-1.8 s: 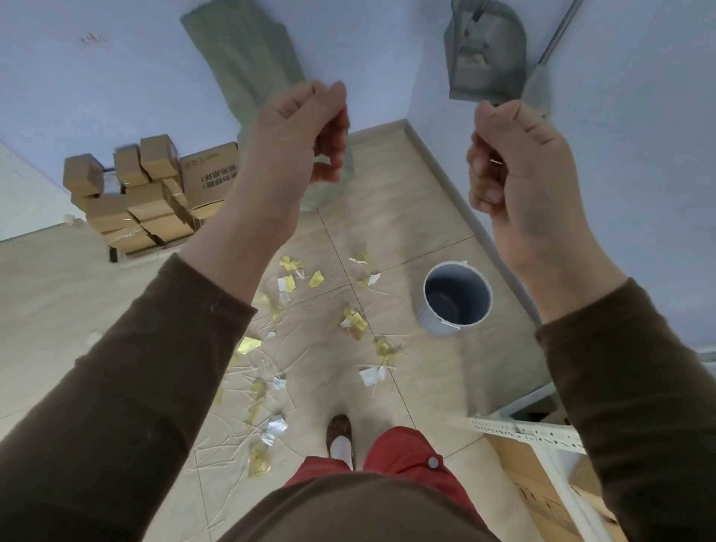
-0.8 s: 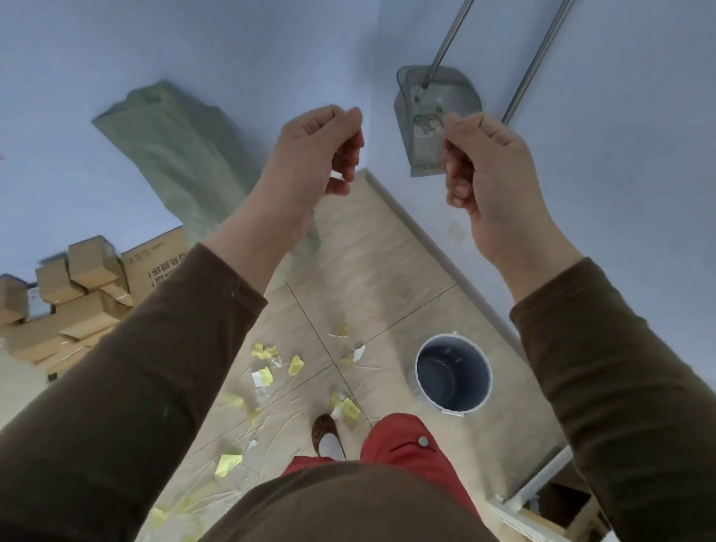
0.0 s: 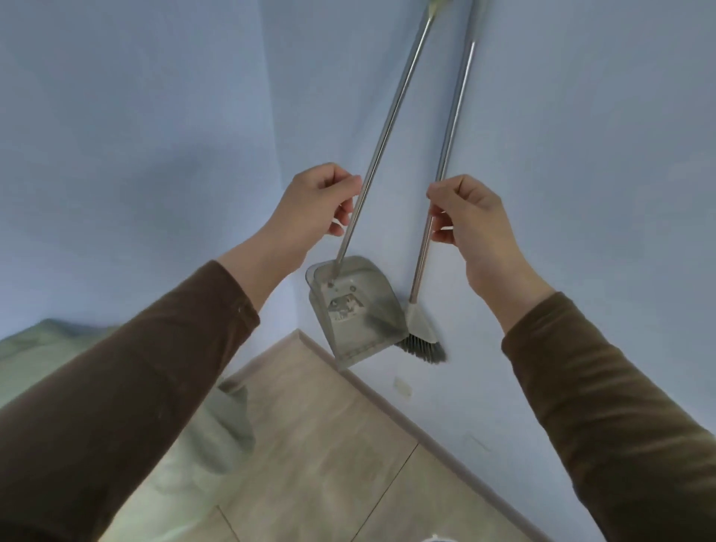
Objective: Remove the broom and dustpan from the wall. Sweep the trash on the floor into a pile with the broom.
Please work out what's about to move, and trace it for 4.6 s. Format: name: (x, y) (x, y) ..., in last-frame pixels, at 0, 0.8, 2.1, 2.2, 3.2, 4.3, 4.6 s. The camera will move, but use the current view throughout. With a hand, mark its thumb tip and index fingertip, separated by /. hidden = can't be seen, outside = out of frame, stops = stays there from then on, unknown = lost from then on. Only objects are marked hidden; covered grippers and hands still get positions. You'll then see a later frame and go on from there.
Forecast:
gray broom with metal handle: (443, 162) (446, 152) (412, 268) (400, 303) outside hidden hidden
gray long-handled dustpan: (354, 306) (348, 294) (352, 386) (347, 409) outside outside hidden
left hand: (358, 181)/(357, 195) (427, 30)/(411, 29) (342, 215)/(343, 213) (330, 261)/(334, 253) outside unknown
right hand: (432, 191)/(433, 199) (466, 43)/(485, 30) (415, 213)/(414, 207) (414, 246)/(400, 245) outside unknown

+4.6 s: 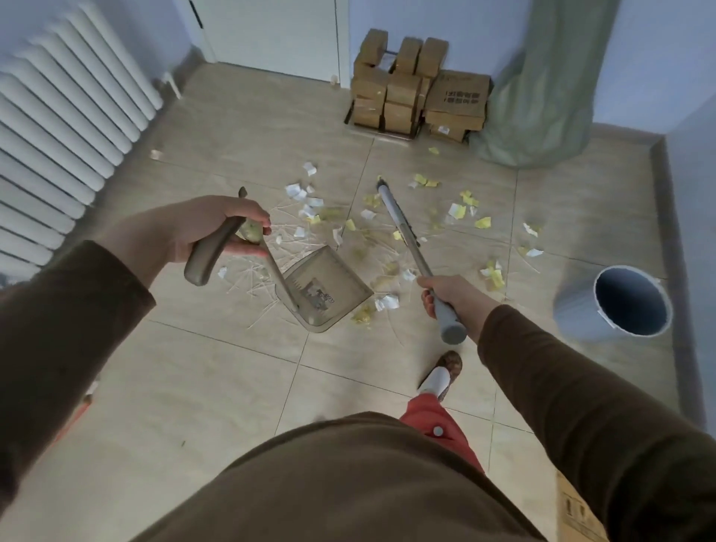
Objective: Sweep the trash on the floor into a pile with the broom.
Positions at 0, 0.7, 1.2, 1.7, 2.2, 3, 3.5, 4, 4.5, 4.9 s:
gray broom with metal handle: (418, 259) (326, 301) (336, 317) (345, 326) (415, 337) (578, 336) (537, 307) (610, 363) (589, 282) (644, 226)
gray long-handled dustpan: (322, 291) (192, 416) (224, 383) (298, 363) stops
paper scraps and thin sticks: (358, 240) (358, 240) (358, 240) (358, 240) (358, 240) (358, 240) (423, 219) (421, 206) (458, 191) (480, 173)
left hand: (269, 224)/(269, 234) (141, 370)/(144, 375) (160, 374)/(169, 368) (173, 338)/(160, 332) (295, 321)/(290, 312) (447, 291)/(437, 285) (470, 276)/(461, 272) (468, 287)/(463, 286) (495, 265)/(496, 267) (515, 246)/(514, 247)
right hand: (416, 282)/(421, 290) (327, 321)/(331, 329) (334, 338)/(342, 348) (347, 344)/(352, 357) (411, 386)/(410, 387) (560, 350)/(555, 344) (536, 342)/(527, 335) (603, 389)/(598, 385) (591, 314)/(588, 308) (637, 250)/(633, 247)

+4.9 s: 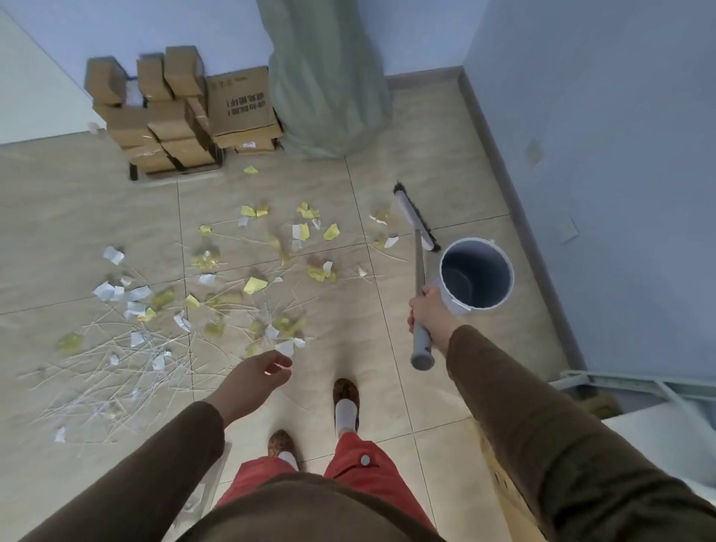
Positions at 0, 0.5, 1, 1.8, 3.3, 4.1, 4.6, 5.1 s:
gray broom with metal handle: (420, 268) (340, 296) (328, 223) (264, 167) (257, 385) (136, 503) outside outside
paper scraps and thin sticks: (207, 304) (190, 289) (134, 283) (124, 223) (71, 407) outside outside outside
left hand: (287, 371)/(291, 367) (264, 359)/(268, 355) (221, 320)/(227, 318) (205, 254)/(210, 254) (117, 493)/(127, 483) outside outside outside
right hand: (419, 304)/(420, 291) (354, 338)/(353, 322) (341, 256)/(343, 245) (288, 196)/(285, 186) (255, 418)/(265, 405) outside/(175, 522) outside outside

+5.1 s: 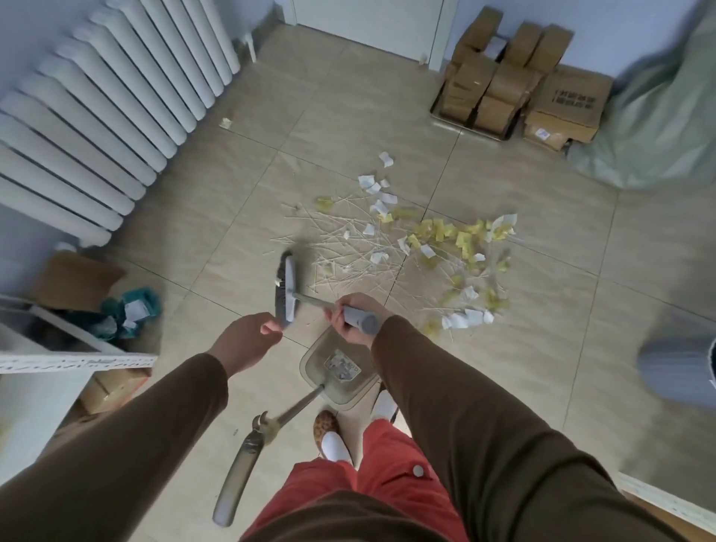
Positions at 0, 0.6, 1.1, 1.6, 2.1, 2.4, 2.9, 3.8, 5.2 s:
gray broom with metal handle: (319, 303) (414, 300) (291, 228) (394, 159) (466, 136) (405, 63) (380, 54) (395, 63) (618, 158)
paper scraps and thin sticks: (403, 246) (432, 234) (430, 197) (470, 123) (501, 87) (469, 231) stops
left hand: (276, 333)/(280, 331) (321, 303)/(324, 302) (297, 288)/(301, 287) (362, 221)/(365, 221) (406, 153)/(409, 150) (382, 129)/(384, 131) (341, 109)/(344, 111) (372, 104)/(373, 108) (474, 207)/(477, 208)
right hand: (336, 307)/(329, 306) (443, 325)/(435, 325) (313, 240)/(311, 240) (408, 167)/(405, 167) (505, 145)/(492, 152) (422, 79)/(415, 88) (381, 69)/(378, 69) (410, 81)/(404, 82) (637, 183)/(623, 183)

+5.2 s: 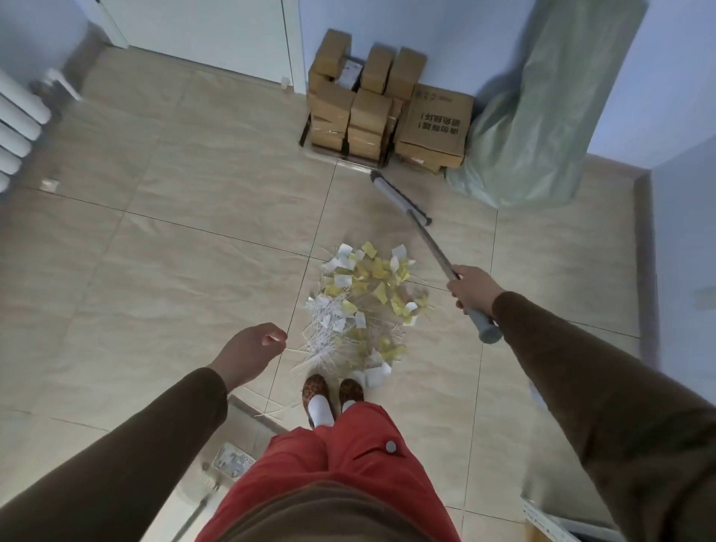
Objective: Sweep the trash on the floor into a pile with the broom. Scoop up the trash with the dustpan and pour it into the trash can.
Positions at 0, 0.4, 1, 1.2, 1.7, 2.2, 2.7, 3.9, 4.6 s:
gray broom with metal handle: (436, 253) (420, 344) (502, 435) (469, 467) outside outside outside outside (456, 403)
gray long-handled dustpan: (233, 456) (233, 456) (233, 456) (233, 456) (233, 456) (233, 456) outside outside (353, 529)
paper scraps and thin sticks: (360, 302) (358, 315) (354, 323) (353, 326) (336, 333) (336, 333) (336, 333) outside (371, 399)
left hand: (280, 344)/(286, 341) (300, 379)/(304, 376) (349, 500)/(353, 491) (339, 526)/(343, 516) outside outside outside outside (274, 495)/(277, 510)
right hand: (455, 286)/(447, 278) (441, 386)/(427, 378) (509, 487)/(500, 467) (481, 518)/(466, 500) outside outside outside outside (462, 435)/(456, 440)

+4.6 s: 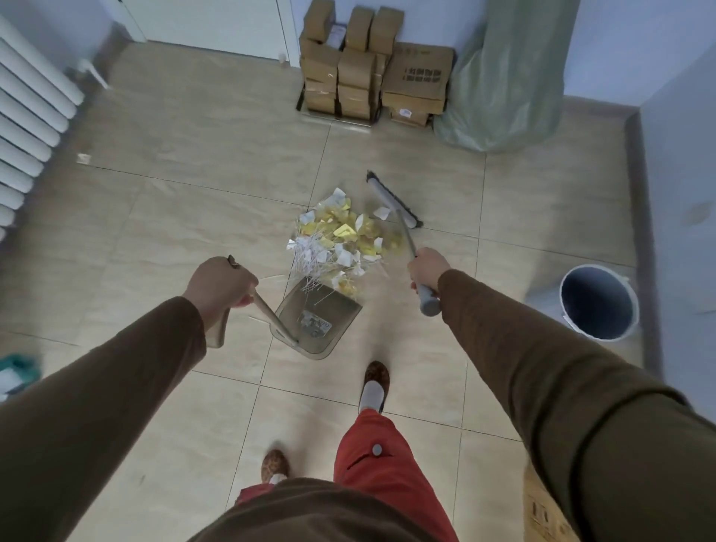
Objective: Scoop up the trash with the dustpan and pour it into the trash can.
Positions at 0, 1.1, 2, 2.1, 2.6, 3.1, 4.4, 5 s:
gray broom with metal handle: (408, 240) (396, 290) (364, 220) (378, 242) (425, 286) (382, 282) (335, 256) (284, 249)
gray long-handled dustpan: (315, 318) (303, 293) (309, 268) (307, 271) (290, 307) (295, 319) (247, 322) (263, 303)
paper scraps and thin sticks: (336, 240) (301, 237) (312, 232) (313, 241) (293, 279) (307, 278) (255, 287) (276, 279)
left hand: (250, 285)/(251, 288) (238, 248)/(238, 253) (236, 271)/(237, 284) (229, 269)/(230, 280) (236, 281)/(235, 285) (237, 294)/(234, 301) (204, 320)/(195, 326) (210, 322)/(209, 325)
right hand: (416, 268)/(411, 273) (441, 298)/(427, 291) (391, 248)/(382, 235) (415, 266)/(401, 253) (522, 313)/(475, 290) (397, 317)/(397, 302) (379, 288)/(366, 273) (332, 243)/(302, 239)

